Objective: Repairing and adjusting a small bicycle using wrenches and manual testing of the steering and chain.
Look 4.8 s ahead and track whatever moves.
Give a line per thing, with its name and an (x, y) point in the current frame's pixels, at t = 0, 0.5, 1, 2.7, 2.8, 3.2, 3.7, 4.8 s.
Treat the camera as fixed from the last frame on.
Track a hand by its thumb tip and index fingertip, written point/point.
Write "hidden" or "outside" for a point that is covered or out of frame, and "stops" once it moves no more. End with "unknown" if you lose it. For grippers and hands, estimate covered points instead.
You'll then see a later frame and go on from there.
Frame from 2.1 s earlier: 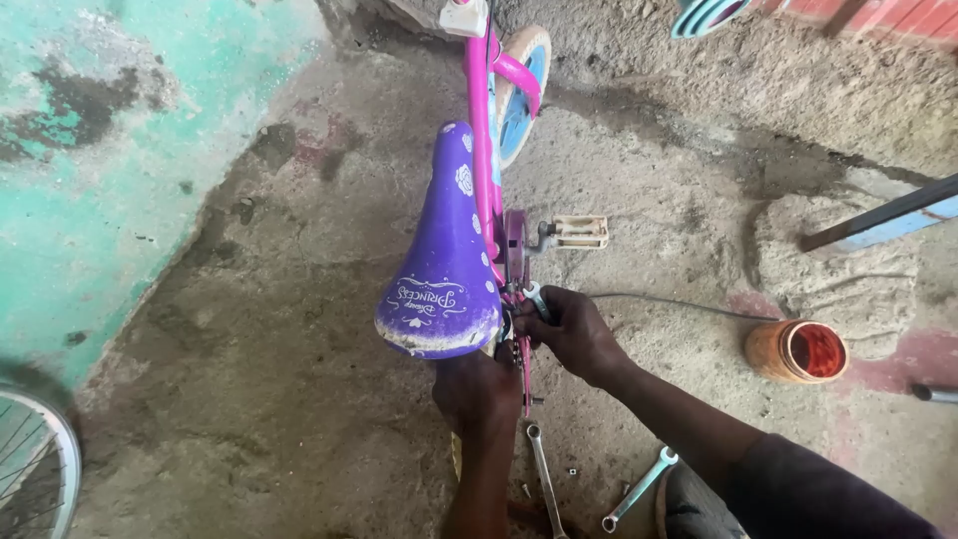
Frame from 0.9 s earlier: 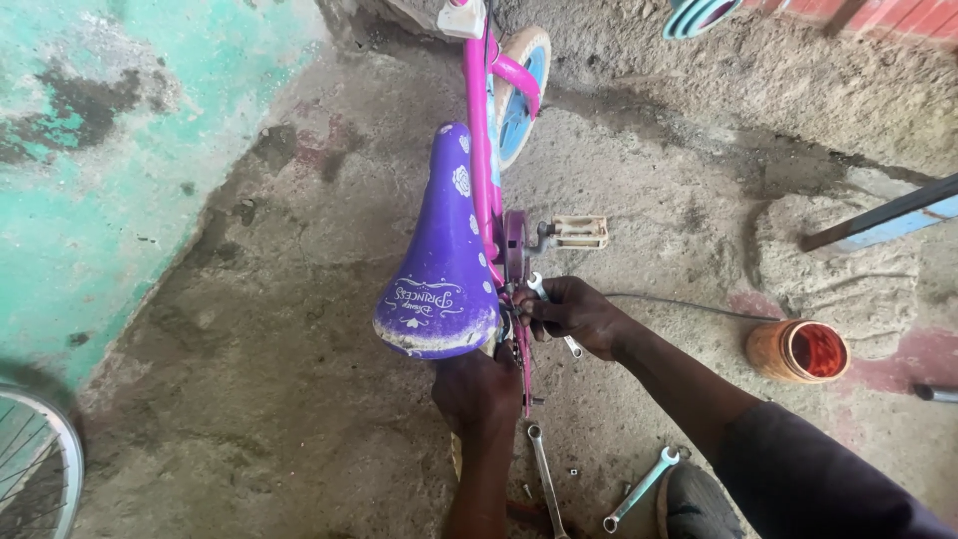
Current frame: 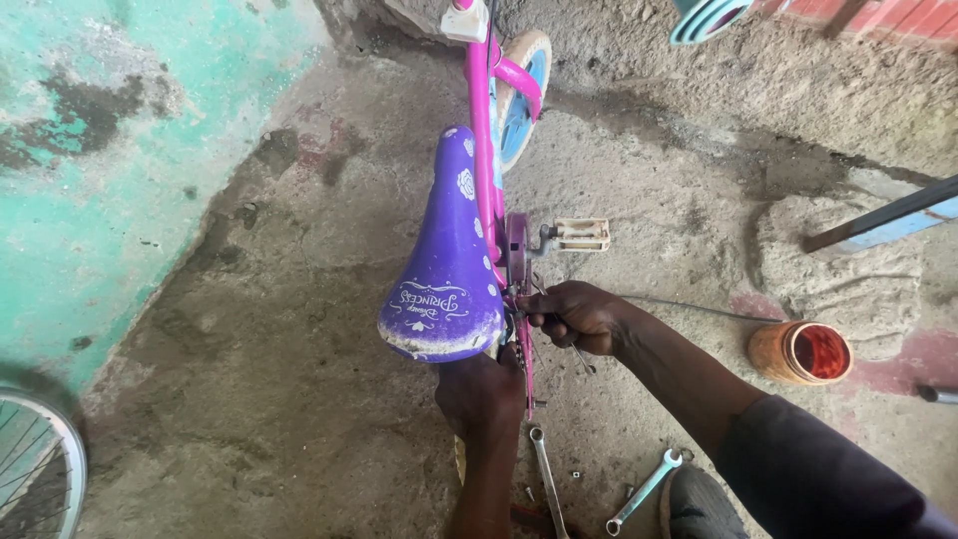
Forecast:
small silver wrench: (563, 322) (573, 317) (587, 283) (557, 311) (548, 296) (546, 271) (541, 327) hidden
left hand: (509, 349)/(471, 354) (511, 350)/(472, 355) (507, 348)/(457, 341) (508, 350)/(460, 351) (509, 351)/(465, 350) (510, 347)/(464, 346) (505, 349)/(482, 325) (505, 349)/(457, 341)
right hand: (524, 301)/(539, 317) (529, 293)/(542, 318) (608, 269)/(606, 271) (542, 300)/(570, 302) (533, 301)/(535, 311) (546, 274)/(551, 286) (533, 331)/(535, 331) (526, 289)/(525, 297)

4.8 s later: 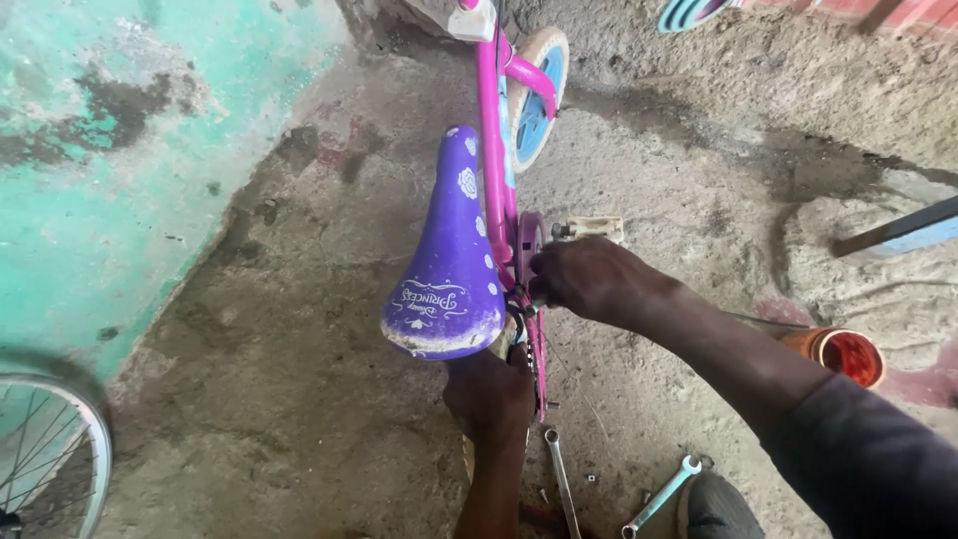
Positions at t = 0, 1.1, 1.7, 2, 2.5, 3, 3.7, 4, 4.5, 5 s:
small silver wrench: hidden (554, 327) (552, 319) (551, 315) (534, 336) (538, 314) (545, 331) (541, 342) (546, 345) (562, 323)
left hand: (518, 351)/(470, 342) (518, 354)/(470, 355) (519, 357)/(475, 350) (520, 351)/(474, 350) (524, 350)/(481, 353) (513, 354)/(483, 368) (521, 356)/(472, 346) (521, 357)/(475, 350) (524, 358)/(478, 356) (516, 346)/(485, 369)
right hand: (539, 290)/(538, 298) (545, 329)/(538, 329) (556, 302)/(563, 303) (559, 319)/(550, 320) (539, 336)/(533, 332) (548, 317)/(553, 326) (549, 334)/(546, 337) (542, 340)/(535, 333) (546, 333)/(544, 347) (567, 323)/(595, 351)

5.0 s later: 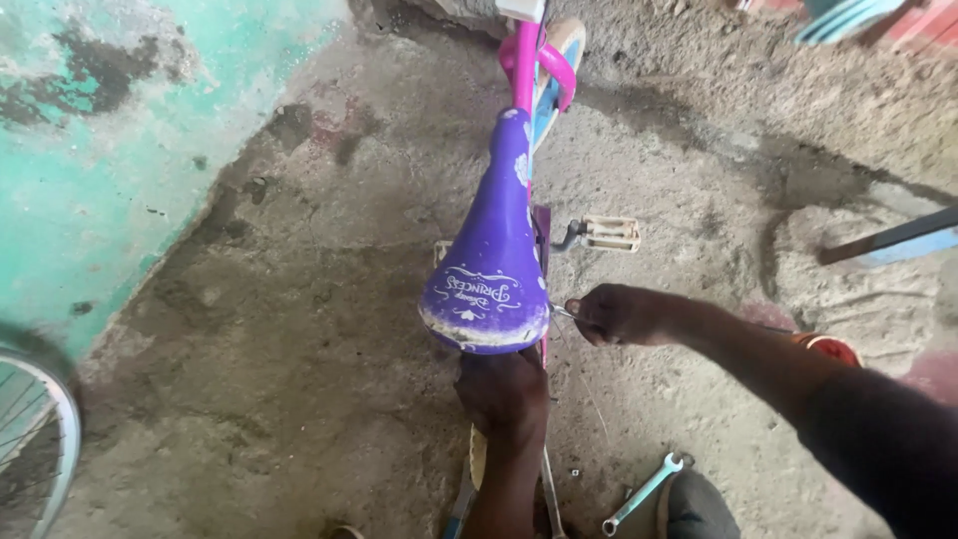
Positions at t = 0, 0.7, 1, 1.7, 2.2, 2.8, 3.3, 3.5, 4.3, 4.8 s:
pink child's bicycle with purple seat: (521, 232) (513, 230) (512, 235) (545, 231) (517, 227) (510, 238) (510, 238) (511, 241) stops
small silver wrench: (581, 316) (604, 358) (616, 436) hidden hidden hidden hidden hidden hidden hidden
left hand: (523, 337)/(490, 359) (530, 346)/(483, 341) (536, 351)/(502, 331) (563, 372)/(526, 372) (522, 349)/(502, 374) (532, 340)/(504, 365) (528, 328)/(527, 330) (526, 325)/(501, 309) (523, 323)/(527, 316) (521, 326)/(525, 319)
right hand: (575, 318)/(601, 347) (596, 358)/(605, 382) (570, 310)/(557, 330) (606, 323)/(587, 344) (588, 314)/(571, 331) (566, 368)/(543, 328) (560, 303)/(552, 292) (527, 297)/(518, 283) (533, 310)/(538, 308) (538, 341)/(547, 352)

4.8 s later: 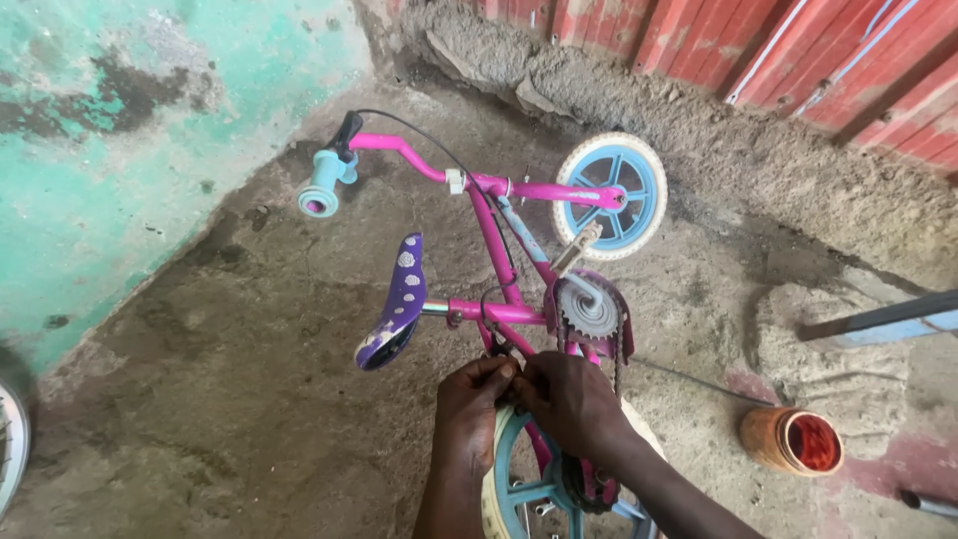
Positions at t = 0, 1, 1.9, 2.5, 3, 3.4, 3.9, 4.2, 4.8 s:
pink child's bicycle with purple seat: (512, 290) (512, 301) (501, 324) (473, 343) (465, 346) (464, 344) stops
left hand: (509, 373)/(513, 366) (524, 386)/(528, 383) (505, 425)/(510, 419) (449, 454)/(461, 450) (450, 451)/(461, 453) (447, 446)/(464, 456) (447, 458)/(460, 453) stops
right hand: (525, 389)/(534, 400) (544, 431)/(556, 444) (513, 434)/(519, 452) (501, 479)/(507, 482) (471, 439)/(475, 444) (473, 477)/(473, 473) (479, 470)/(478, 469) (467, 436)/(466, 430) (468, 457)/(461, 447)

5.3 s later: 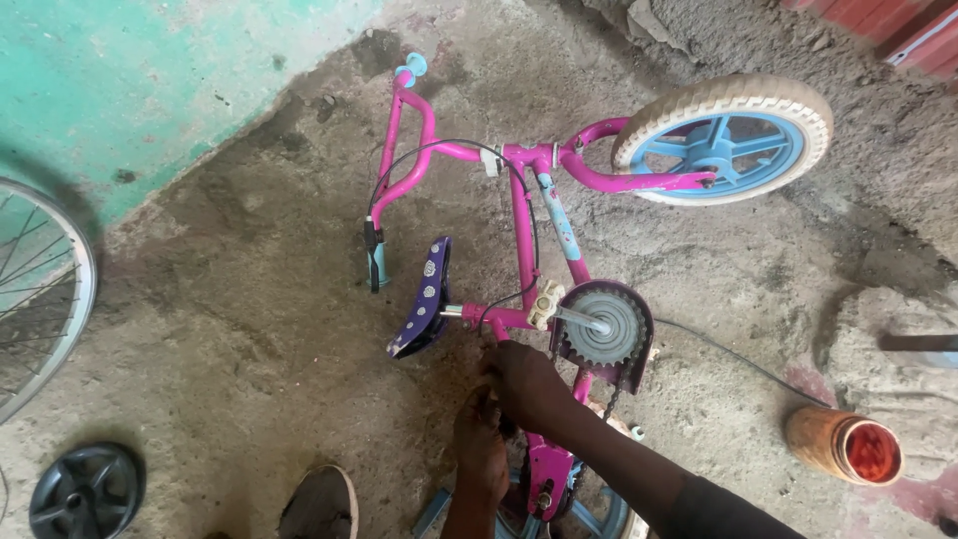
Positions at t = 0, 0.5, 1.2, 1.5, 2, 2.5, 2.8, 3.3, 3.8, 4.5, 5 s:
pink child's bicycle with purple seat: (527, 280) (526, 280) (527, 279) (527, 281) (528, 281) (527, 278) (528, 281) (529, 276) (532, 254) (676, 235) (720, 169)
left hand: (492, 396)/(502, 387) (488, 387)/(498, 383) (484, 390)/(490, 381) (481, 390)/(491, 380) (484, 392)/(495, 387) (486, 384)/(489, 381) (490, 381)/(493, 374) (461, 376)/(464, 382) (439, 250)/(448, 273) (590, 129)/(633, 176) outside/(819, 293)
right hand: (492, 376)/(490, 376) (512, 361)/(513, 359) (509, 390)/(506, 385) (512, 389)/(510, 391) (502, 380)/(505, 384) (527, 386)/(527, 387) (552, 377)/(552, 391) (583, 389)/(584, 402) (631, 446)/(635, 438) (666, 453)/(680, 407) (699, 405)/(593, 369)

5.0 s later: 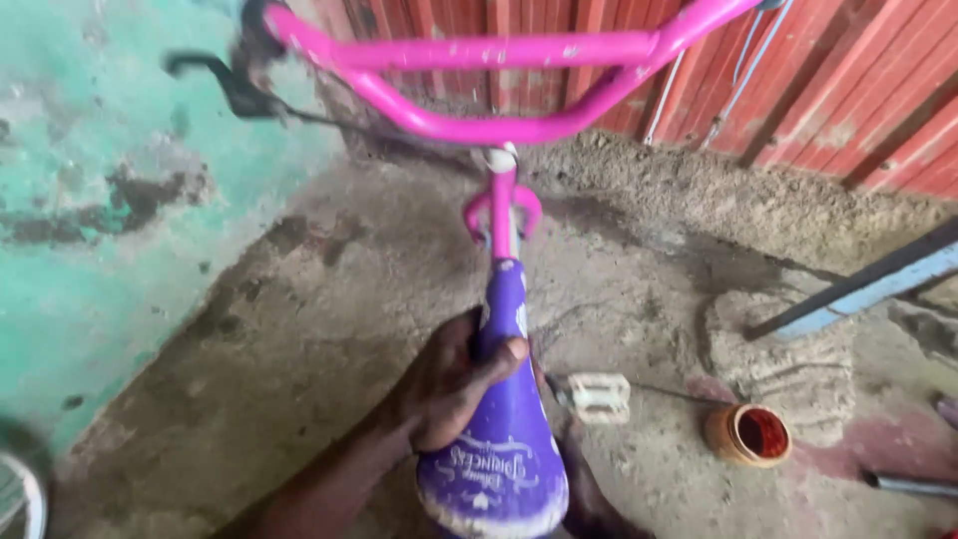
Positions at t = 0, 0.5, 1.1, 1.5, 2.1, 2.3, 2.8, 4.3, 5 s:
pink child's bicycle with purple seat: (506, 314) (453, 340) (438, 389) (381, 444) (367, 423) (339, 424) (330, 398) (382, 408) (397, 426)
left hand: (522, 359)/(520, 365) (483, 378)/(482, 380) (295, 221)/(269, 127) (372, 437)/(360, 340) (105, 296)/(58, 283) (53, 305)/(28, 306) outside (130, 248)/(100, 244) (151, 254)/(132, 251)
right hand: (580, 440)/(516, 441) (544, 400)/(518, 408) (435, 443)/(489, 417) (379, 508)/(404, 479) (401, 514)/(432, 464) (425, 374)/(445, 352) (429, 185)/(472, 120) (610, 196)/(649, 175) (634, 206)/(643, 192)

